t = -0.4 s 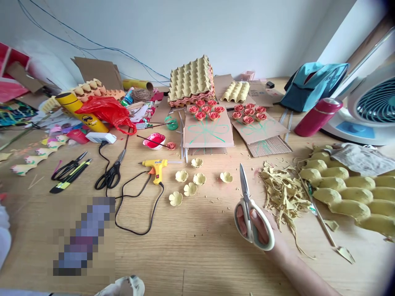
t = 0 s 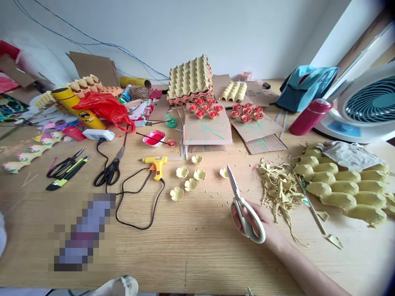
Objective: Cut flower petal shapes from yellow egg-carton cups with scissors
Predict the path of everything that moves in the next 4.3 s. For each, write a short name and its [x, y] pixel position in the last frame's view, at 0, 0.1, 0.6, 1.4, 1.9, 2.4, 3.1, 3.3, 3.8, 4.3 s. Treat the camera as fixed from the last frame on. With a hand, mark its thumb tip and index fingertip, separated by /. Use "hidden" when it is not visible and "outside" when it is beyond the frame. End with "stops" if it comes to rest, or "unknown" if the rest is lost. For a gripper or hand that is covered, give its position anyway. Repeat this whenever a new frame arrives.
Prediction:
white-handled scissors: [243, 206] [243, 205] [238, 216] [228, 234] [246, 223] [254, 204] [247, 176] stops
yellow egg-carton flower cup: [177, 194] [177, 194] [177, 194] [177, 194] [177, 194] [177, 194] [177, 194] [177, 194] [172, 191] [207, 208]
right hand: [239, 208]/[234, 218] [239, 207]/[234, 217] [233, 223]/[244, 234] [235, 238]/[245, 244] [248, 232]/[259, 240] [255, 213]/[265, 218] [248, 182]/[255, 181] [245, 181]/[251, 174] [245, 181]/[250, 177] [228, 182]/[227, 170]

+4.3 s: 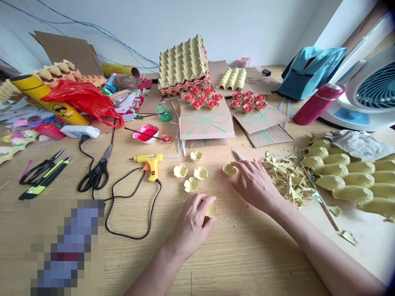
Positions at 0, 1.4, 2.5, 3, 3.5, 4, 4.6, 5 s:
yellow egg-carton flower cup: [211, 210] [213, 210] [215, 212] [221, 204] [221, 204] [220, 203] [215, 196] [216, 201]
yellow egg-carton flower cup: [230, 169] [228, 187] [217, 210] [222, 203] [222, 203] [222, 202] [216, 195] [217, 200]
left hand: [211, 216]/[219, 200] [213, 220]/[216, 204] [218, 222]/[218, 201] [157, 185]/[152, 171] [157, 183]/[158, 173] [158, 180]/[158, 175] [194, 193]/[191, 179] [194, 194]/[193, 180]
right hand: [232, 179]/[231, 166] [231, 179]/[229, 183] [219, 204]/[218, 207] [222, 197]/[223, 201] [222, 196]/[223, 201] [221, 195]/[223, 200] [217, 188]/[218, 194] [218, 192]/[219, 198]

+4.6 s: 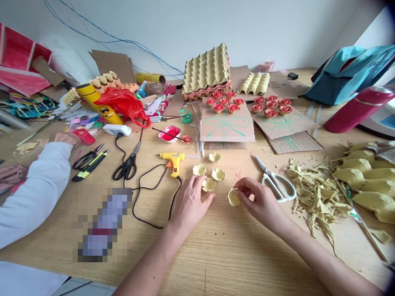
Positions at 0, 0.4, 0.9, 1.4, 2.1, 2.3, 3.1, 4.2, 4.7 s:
yellow egg-carton flower cup: [233, 197] [234, 202] [240, 204] [231, 210] [231, 210] [232, 210] [233, 214] [234, 209] [226, 213]
yellow egg-carton flower cup: [235, 197] [235, 202] [241, 203] [233, 208] [233, 209] [234, 209] [235, 214] [249, 202] [244, 208]
yellow egg-carton flower cup: [209, 185] [210, 187] [226, 205] [228, 211] [229, 211] [230, 211] [231, 215] [233, 212] [226, 215]
left hand: [211, 193]/[209, 179] [211, 193]/[211, 180] [233, 215]/[228, 198] [229, 219]/[235, 201] [240, 222]/[238, 201] [238, 223]/[238, 200] [239, 229]/[242, 202] [230, 205]/[240, 199] [227, 203]/[235, 202]
right hand: [235, 190]/[236, 196] [236, 194]/[237, 200] [242, 195]/[243, 199] [237, 203]/[238, 205] [239, 203]/[239, 206] [239, 203]/[240, 206] [241, 206]/[238, 209] [250, 192]/[251, 196] [244, 198]/[246, 202]

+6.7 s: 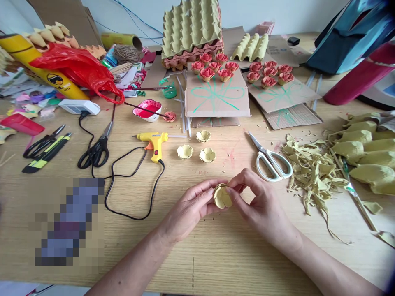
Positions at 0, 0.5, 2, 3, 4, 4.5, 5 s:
left hand: [218, 189]/[228, 182] [217, 190]/[229, 184] [224, 197]/[228, 181] [230, 213]/[229, 187] [229, 211]/[227, 185] [229, 212]/[228, 184] [232, 215]/[228, 186]
right hand: [229, 189]/[231, 193] [230, 190]/[229, 193] [235, 179]/[232, 184] [228, 189]/[228, 191] stops

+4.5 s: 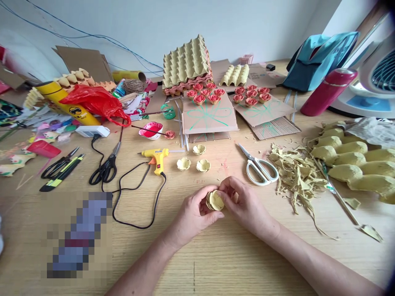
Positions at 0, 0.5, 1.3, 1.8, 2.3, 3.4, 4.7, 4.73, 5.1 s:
yellow egg-carton flower cup: [214, 201] [214, 204] [215, 201] [211, 201] [206, 202] [212, 212] [212, 207] [211, 207] [209, 204]
yellow egg-carton flower cup: [216, 200] [216, 202] [220, 198] [223, 193] [228, 192] [214, 209] [225, 193] stops
yellow egg-carton flower cup: [211, 203] [212, 206] [214, 203] [210, 203] [206, 205] [212, 216] [211, 211] [211, 211] [216, 201]
left hand: [224, 215]/[222, 190] [226, 217]/[222, 192] [217, 200]/[221, 189] [212, 198]/[219, 188] [209, 201]/[215, 193] [219, 223]/[221, 197] [209, 205]/[217, 189] [208, 204]/[216, 188] [209, 209]/[218, 185]
right hand: [221, 193]/[222, 195] [219, 194]/[222, 196] [219, 189]/[223, 194] [223, 183]/[226, 189] [227, 184]/[228, 188] [218, 200]/[217, 204] [225, 189]/[221, 193] [226, 188]/[222, 192] [214, 205]/[214, 206]

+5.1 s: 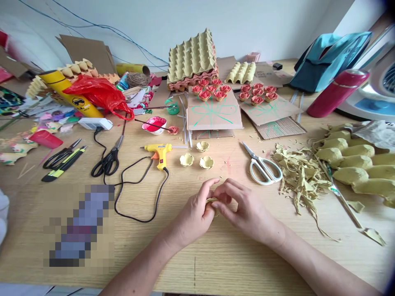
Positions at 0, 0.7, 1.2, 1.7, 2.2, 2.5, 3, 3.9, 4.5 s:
white-handled scissors: [259, 163] [259, 163] [259, 163] [259, 163] [259, 163] [257, 163] [265, 161] [266, 236] [235, 213]
yellow egg-carton flower cup: [212, 201] [230, 180] [222, 142] stops
yellow egg-carton flower cup: [230, 190] [233, 189] [233, 189] [233, 189] [233, 189] [233, 189] [228, 188] [192, 177] [193, 179]
yellow egg-carton flower cup: [219, 199] [230, 182] [223, 144] stops
left hand: [211, 206]/[221, 182] [212, 193]/[212, 179] [211, 198]/[218, 197] [211, 195]/[219, 196] [203, 185]/[210, 186] [221, 195]/[224, 192] [228, 193]/[234, 182] [199, 181]/[196, 173] [201, 180]/[199, 173]
right hand: [216, 201]/[217, 203] [235, 172]/[236, 175] [225, 138]/[228, 132] [267, 161]/[260, 162] [278, 167]/[271, 169] [261, 170]/[261, 166] [267, 169]/[269, 164] [280, 253]/[275, 243] [241, 220]/[243, 220]

